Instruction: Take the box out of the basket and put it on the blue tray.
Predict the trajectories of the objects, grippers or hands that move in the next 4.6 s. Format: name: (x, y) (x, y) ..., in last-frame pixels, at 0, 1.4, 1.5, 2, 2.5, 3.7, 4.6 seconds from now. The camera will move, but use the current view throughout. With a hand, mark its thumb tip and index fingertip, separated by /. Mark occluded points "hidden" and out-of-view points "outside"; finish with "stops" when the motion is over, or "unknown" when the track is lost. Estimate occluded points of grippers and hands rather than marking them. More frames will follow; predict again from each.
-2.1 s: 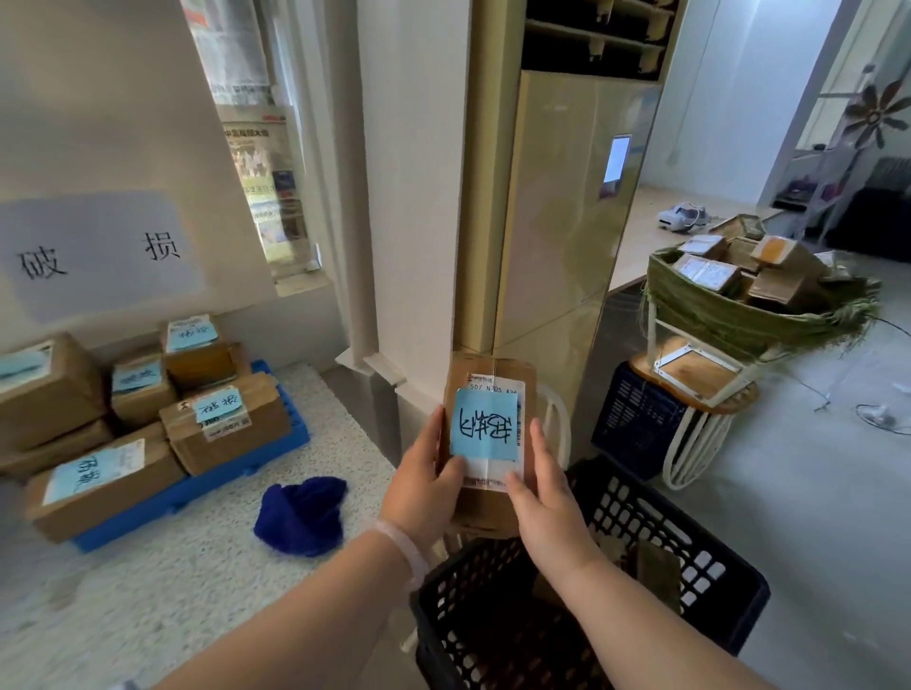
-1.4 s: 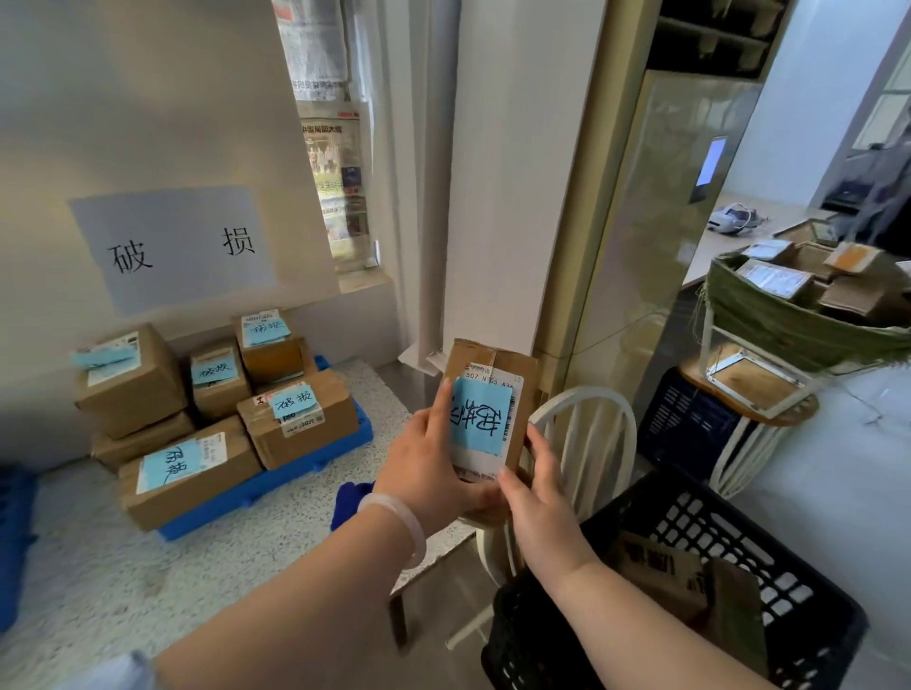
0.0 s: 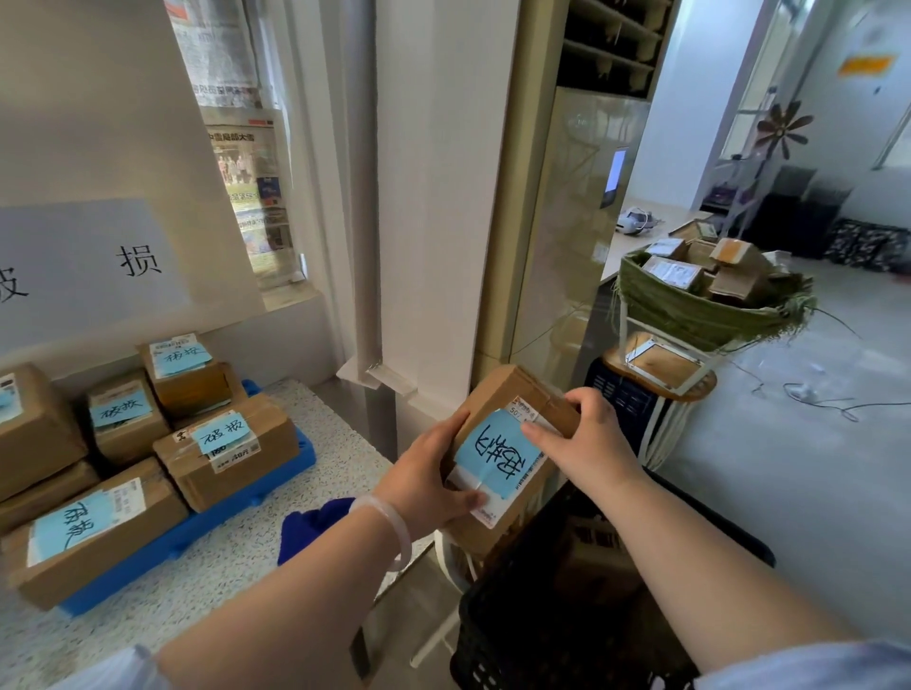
narrow cardboard box with blue note: (501, 455) (479, 474) (472, 473) (417, 464) (261, 515) outside outside
left hand: (482, 500)/(468, 408) (428, 462)/(408, 410) (419, 457)/(403, 409) (398, 447)/(353, 379) (306, 535)/(224, 463) outside outside
right hand: (524, 423)/(558, 401) (524, 432)/(544, 439) (517, 434)/(528, 444) (457, 441)/(464, 431) (317, 493)/(327, 440) outside outside

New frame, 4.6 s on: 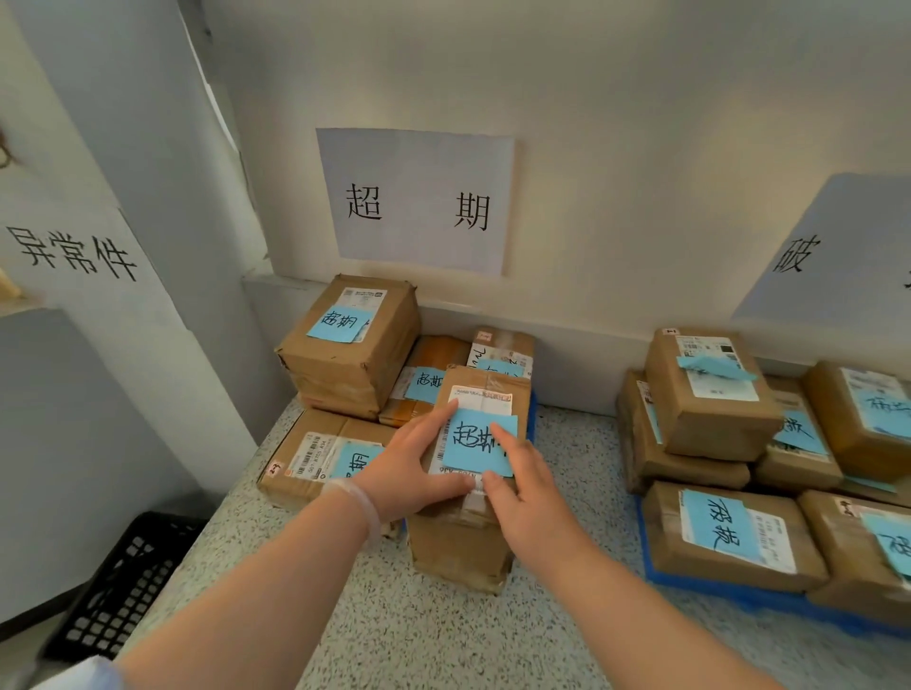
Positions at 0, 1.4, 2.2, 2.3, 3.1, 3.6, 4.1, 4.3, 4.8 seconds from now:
narrow cardboard box with blue note: (474, 448) (452, 430) stops
left hand: (477, 477)/(455, 395) outside unknown
right hand: (480, 466)/(487, 421) outside unknown

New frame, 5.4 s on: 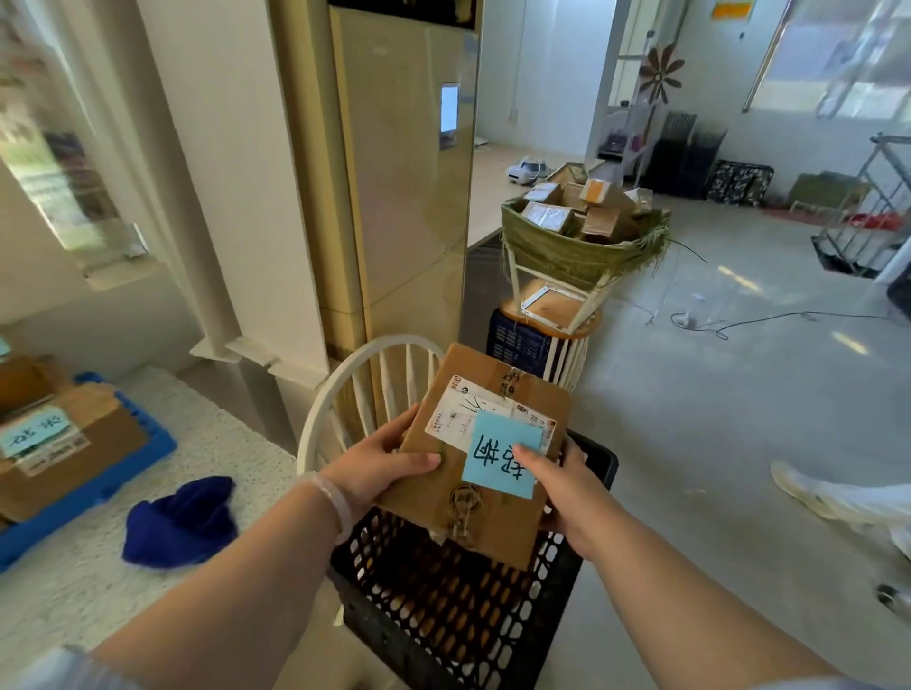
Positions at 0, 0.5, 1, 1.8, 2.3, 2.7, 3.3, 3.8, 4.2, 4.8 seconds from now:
wide cardboard box with green print: (480, 452) (487, 430) (457, 470) (480, 495) (410, 471) (219, 493) outside hidden hidden hidden
left hand: (449, 465)/(428, 410) (463, 455)/(384, 412) (422, 471)/(406, 383) (423, 466)/(434, 387) (383, 513)/(323, 423) (189, 546)/(100, 469) outside unknown
right hand: (504, 447)/(538, 435) (505, 439)/(546, 439) (494, 456)/(544, 410) (486, 496)/(522, 437) (418, 469)/(475, 399) (212, 518)/(220, 431) outside unknown

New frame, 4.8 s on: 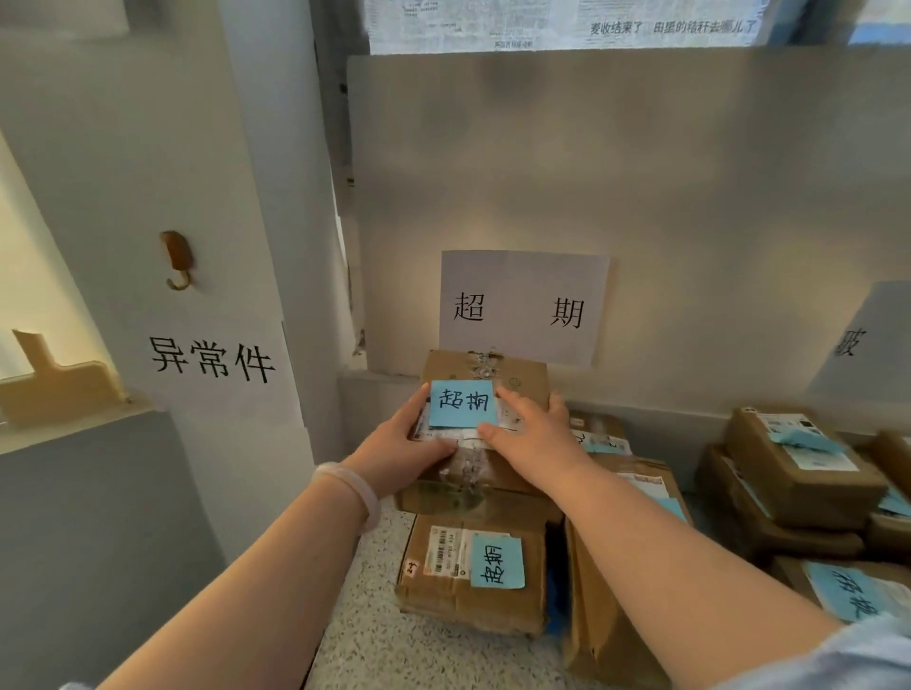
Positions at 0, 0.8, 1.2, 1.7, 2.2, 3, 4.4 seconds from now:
wide cardboard box with green print: (480, 427) (486, 414) (483, 407) (469, 388) stops
left hand: (456, 436)/(430, 378) (457, 392)/(439, 355) (455, 388)/(433, 352) (503, 435)/(486, 368) outside unknown
right hand: (478, 420)/(497, 378) (469, 380)/(483, 355) (471, 374)/(486, 350) (505, 462)/(535, 395) outside unknown

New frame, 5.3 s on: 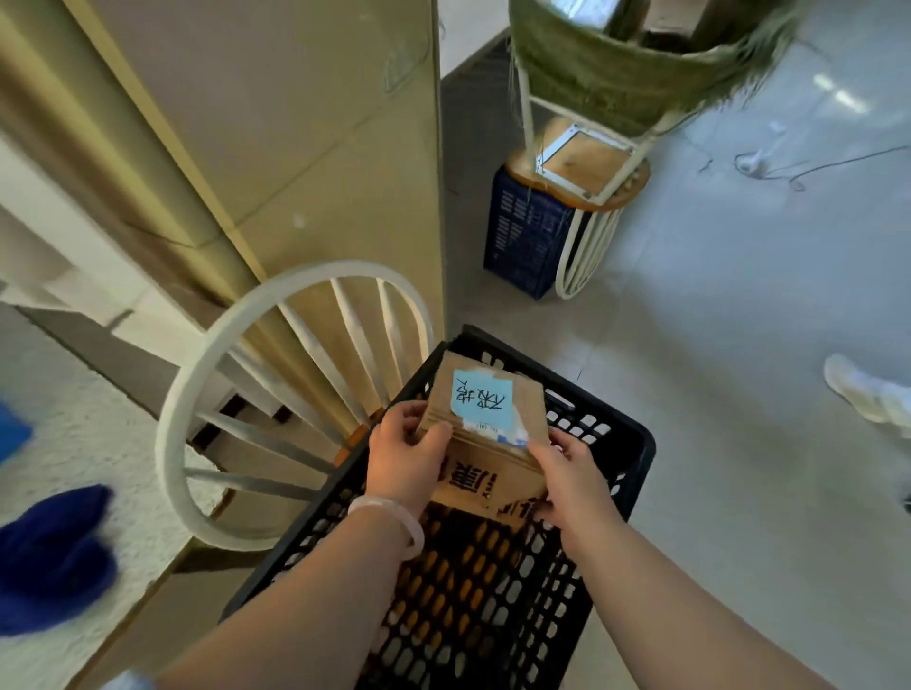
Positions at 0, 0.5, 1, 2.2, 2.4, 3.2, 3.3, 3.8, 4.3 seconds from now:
small cardboard box with black characters: (484, 434) (482, 380) (431, 485) outside outside outside outside outside outside
left hand: (444, 417)/(432, 404) (481, 396)/(371, 360) (391, 491)/(381, 358) outside outside outside outside outside outside
right hand: (525, 440)/(546, 429) (506, 391)/(537, 384) (458, 445)/(485, 358) outside outside outside outside outside outside

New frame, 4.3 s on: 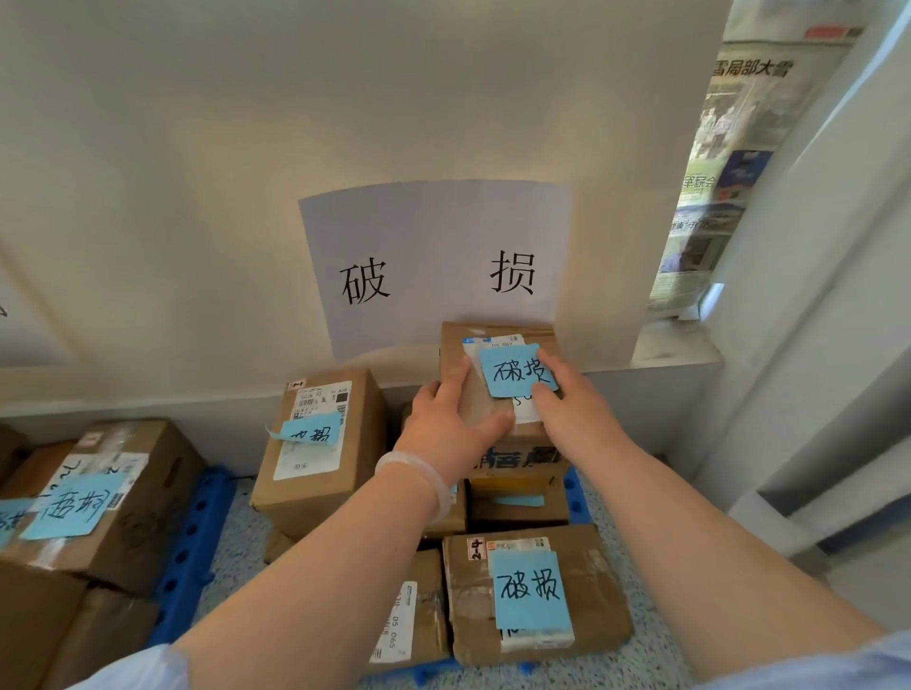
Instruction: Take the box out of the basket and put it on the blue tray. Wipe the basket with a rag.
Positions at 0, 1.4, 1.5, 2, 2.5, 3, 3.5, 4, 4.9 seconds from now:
small cardboard box with black characters: (503, 396) (508, 422) stops
left hand: (507, 409)/(463, 350) outside outside unknown
right hand: (537, 378)/(538, 346) outside unknown

